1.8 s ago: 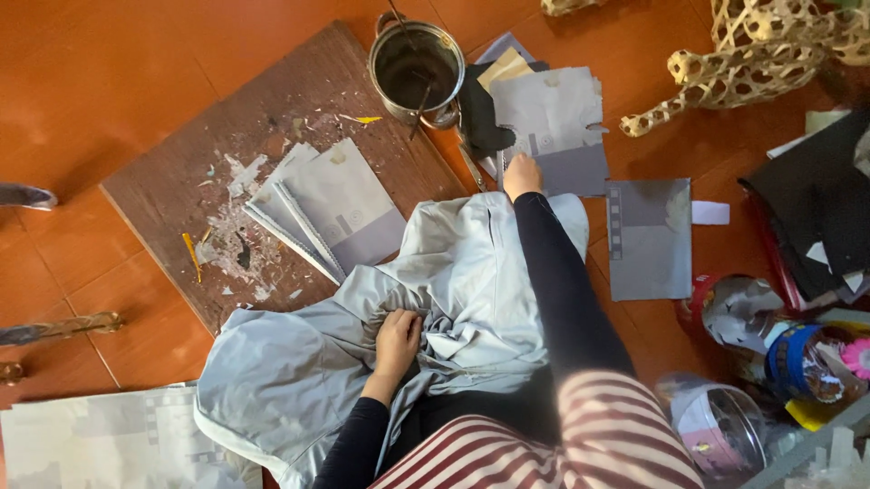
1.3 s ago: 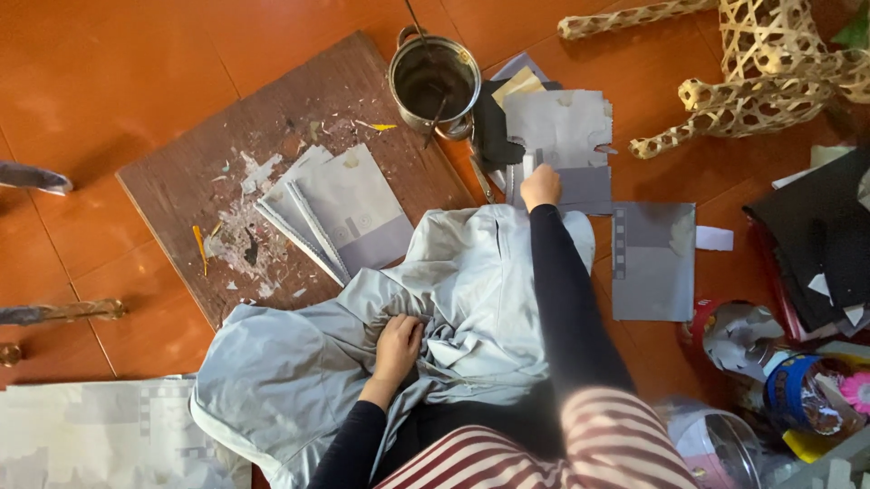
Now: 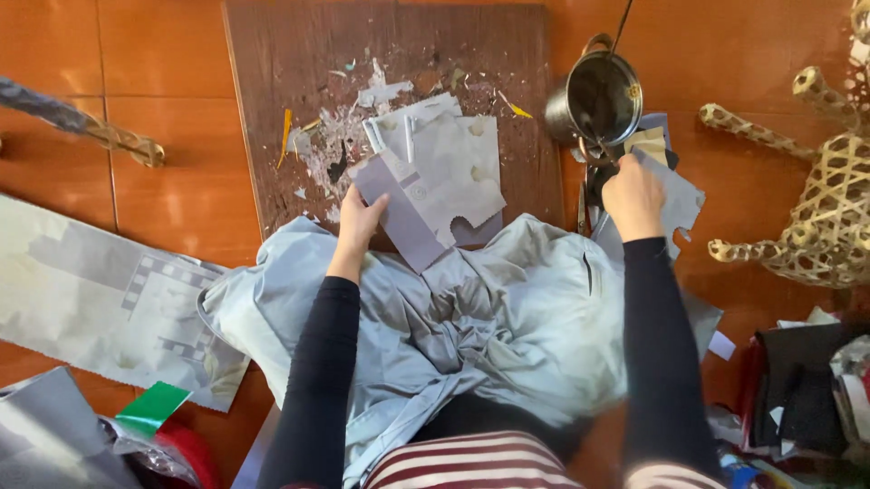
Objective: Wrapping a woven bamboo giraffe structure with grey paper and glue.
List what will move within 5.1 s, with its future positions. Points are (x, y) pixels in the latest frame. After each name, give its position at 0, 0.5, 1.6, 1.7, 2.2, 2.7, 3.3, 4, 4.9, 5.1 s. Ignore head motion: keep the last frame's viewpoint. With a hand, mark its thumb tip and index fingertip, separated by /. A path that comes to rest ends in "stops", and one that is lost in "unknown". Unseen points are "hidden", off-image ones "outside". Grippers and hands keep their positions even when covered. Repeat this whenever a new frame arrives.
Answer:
grey notched paper sheet: (428, 197) (415, 160) (403, 140) (401, 142) (399, 145) (401, 145) (400, 152) (402, 154) (393, 144) (391, 147)
thin glue brush: (606, 152) (574, 139) (449, 208) (449, 201) (451, 166) (385, 137) (404, 232) (424, 164) (419, 232) (454, 176)
left hand: (387, 200)/(377, 182) (389, 210)/(374, 190) (372, 191)/(363, 178) (372, 187)/(362, 170) (371, 193)/(363, 178) (365, 190)/(358, 177) (360, 191)/(365, 190) (356, 189)/(356, 185) (349, 183)/(349, 178) (346, 182)/(349, 173)
right hand: (619, 177)/(619, 170) (577, 187)/(577, 181) (482, 257)/(473, 229) (496, 268)/(487, 239) (475, 221)/(470, 194) (415, 187)/(403, 165) (448, 269)/(435, 252) (446, 216)/(434, 191) (454, 246)/(446, 236) (486, 219)/(476, 197)

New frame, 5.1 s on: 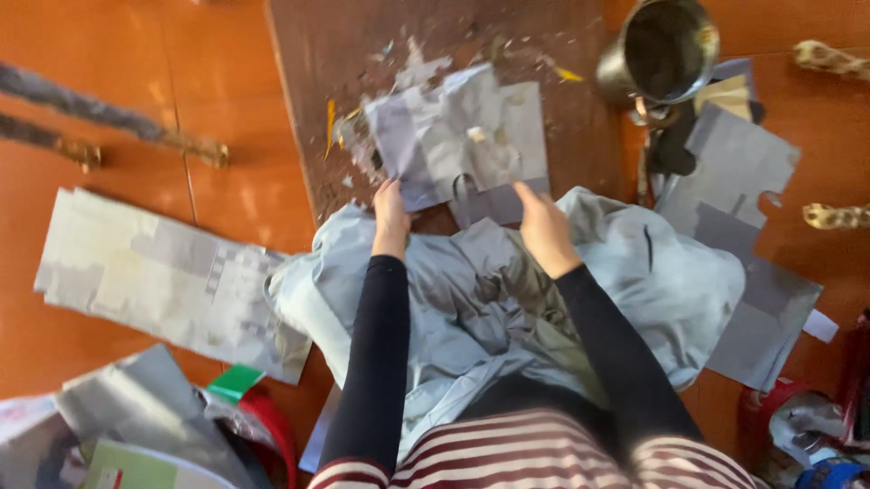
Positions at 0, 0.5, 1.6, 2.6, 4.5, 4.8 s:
grey notched paper sheet: (438, 136) (431, 144) (468, 125) stops
thin glue brush: (498, 160) (685, 91) (761, 99) stops
woven bamboo giraffe frame: (839, 216) (839, 216) outside outside stops
left hand: (398, 175)/(402, 167) (358, 178)/(369, 175) (337, 175)/(333, 169) (328, 168)/(327, 161) (419, 189)/(418, 192) (431, 206)/(427, 203)
right hand: (533, 203)/(520, 180) (622, 128)/(623, 105) (851, 250)/outside outside outside outside

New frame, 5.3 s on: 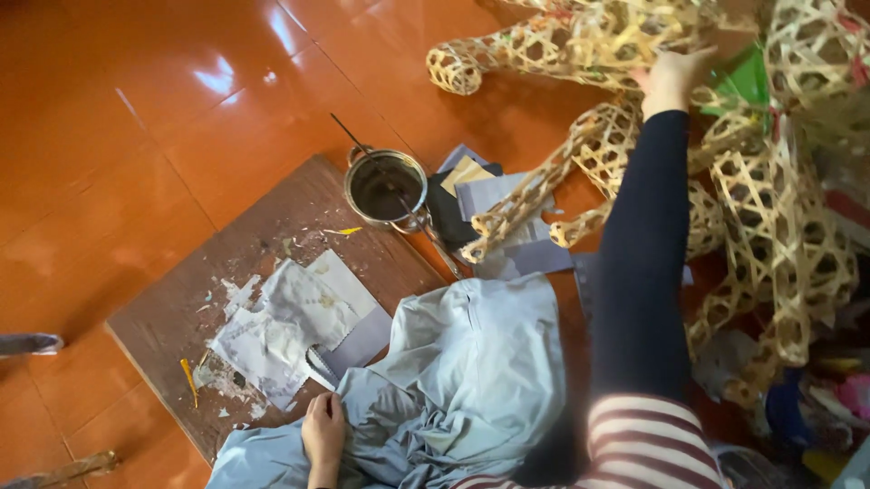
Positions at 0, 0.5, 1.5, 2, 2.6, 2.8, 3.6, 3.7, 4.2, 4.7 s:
grey notched paper sheet: (276, 333) (276, 333) (336, 308) (340, 316) (288, 401) (270, 397) (326, 394) (335, 379) (342, 345) (333, 343)
woven bamboo giraffe with red ties: (639, 34) (626, 36) outside outside (284, 393) (276, 403) (304, 379) (305, 380) (317, 367) (317, 367)
left hand: (334, 393)/(332, 394) (342, 383)/(339, 390) outside outside (371, 391)/(350, 387) (367, 397)/(356, 388) (302, 375)/(304, 371) (296, 376)/(293, 365) (301, 368)/(300, 361) (304, 363)/(300, 355)
right hand: (668, 53)/(719, 44) (653, 68)/(632, 52) (388, 298)/(402, 288) (388, 290)/(378, 279) (434, 354)/(407, 311) (382, 395)/(356, 370) (368, 322)/(372, 333) (410, 284)/(430, 304) (387, 278)/(401, 273) (359, 294)/(363, 287)

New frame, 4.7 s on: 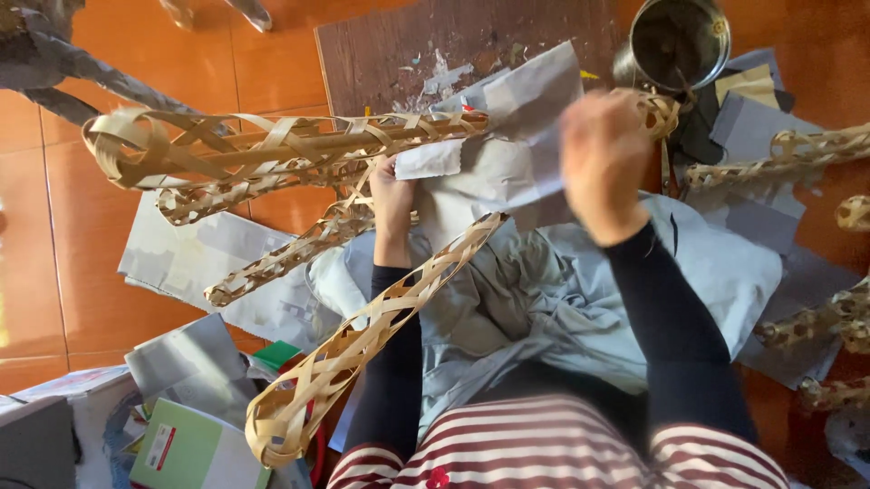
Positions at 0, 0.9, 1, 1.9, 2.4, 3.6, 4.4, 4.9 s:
grey notched paper sheet: (496, 152) (504, 133) (505, 126) (490, 126) (477, 113) (473, 94) (450, 128) (458, 129)
woven bamboo giraffe with red ties: (428, 170) (428, 164) (429, 163) (410, 156) (409, 156) (414, 160) (401, 165) (398, 165)
left hand: (419, 158)/(420, 149) (442, 106)/(429, 96) (449, 108)/(437, 100) (452, 115)/(458, 96) (442, 83)/(442, 100) (469, 167)/(475, 130) (484, 185)/(458, 152) (495, 193)/(474, 164)
right hand: (557, 116)/(570, 111) (477, 207)/(470, 131) (478, 204)/(478, 135) (482, 162)/(463, 95) (479, 112)/(482, 66) (480, 67)/(482, 43) (473, 76)/(477, 73) (477, 83)/(474, 63)

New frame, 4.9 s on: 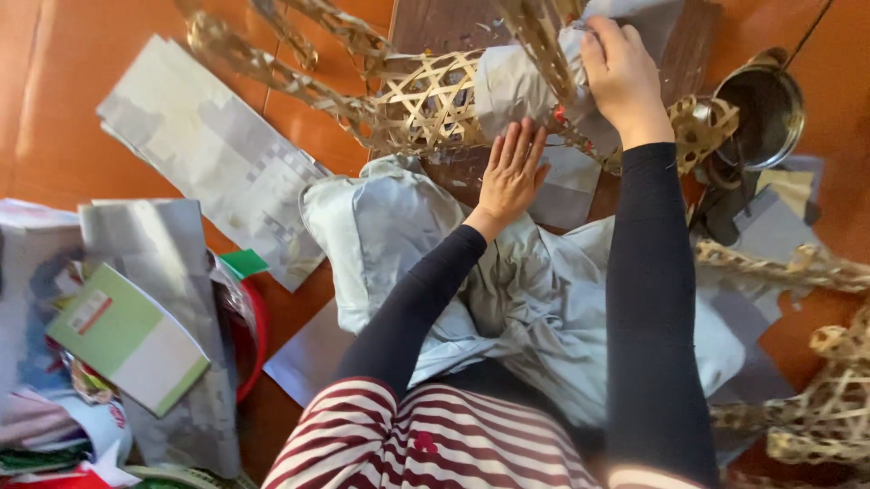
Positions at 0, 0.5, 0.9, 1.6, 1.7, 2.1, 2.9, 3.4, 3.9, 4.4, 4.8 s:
grey notched paper sheet: (544, 82) (553, 76) (574, 144) (581, 179) (568, 181) (557, 184) (561, 192) (594, 125) (577, 152) (547, 131) (553, 139)
woven bamboo giraffe with red ties: (469, 95) (461, 96) (474, 129) (567, 157) (553, 153) (535, 151) (543, 154) (673, 176) (753, 295) (810, 314) (775, 295)
left hand: (545, 162)/(540, 125) (527, 182)/(523, 141) (550, 114)/(542, 67) (571, 171)/(565, 152) (561, 172)/(551, 151) (561, 164)/(540, 156) (569, 154)/(577, 133) (588, 42)/(618, 12) (561, 72)/(614, 20) (523, 69)/(580, 14) (535, 79)/(585, 26)
right hand: (590, 38)/(592, 18) (580, 41)/(588, 22) (582, 151)/(615, 106) (643, 143)/(641, 141) (621, 131)/(618, 139) (631, 146)/(632, 135) (667, 129)/(623, 116) (590, 241)/(656, 165) (583, 247)/(609, 232) (556, 223)/(582, 196) (586, 203)/(590, 196)

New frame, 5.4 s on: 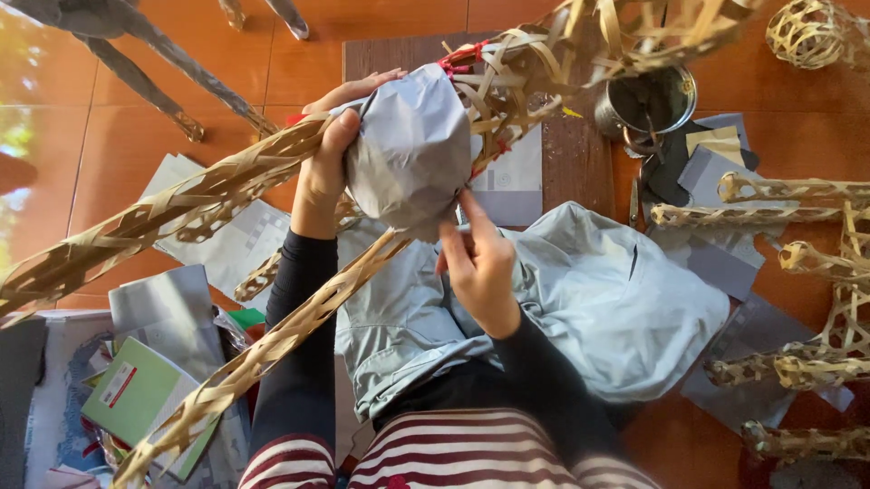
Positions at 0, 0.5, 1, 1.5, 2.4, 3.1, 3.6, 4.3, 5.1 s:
grey notched paper sheet: (411, 149) (411, 141) outside (370, 91) hidden hidden hidden hidden hidden
woven bamboo giraffe with red ties: (374, 163) (377, 156) (481, 20) (463, 141) (484, 139) stops
plain lilac-grey paper piece: hidden hidden (324, 435) (324, 435) (324, 435) (324, 435) (324, 435) (348, 466) (506, 351)
left hand: (351, 120)/(391, 82) (344, 87)/(390, 58) (369, 87)/(349, 65) (316, 125)/(337, 100) (452, 226)/(468, 221) (523, 271)/(519, 268) (287, 318)/(285, 329) (359, 404)/(347, 393) (485, 272)/(481, 265)
right hand: (447, 228)/(457, 191) (478, 232)/(470, 185) (469, 236)/(470, 200) (516, 270)/(476, 261) (522, 225)/(531, 206) (520, 247)/(531, 205) (528, 238)/(544, 202) (534, 227)/(538, 235) (558, 330)/(553, 320)

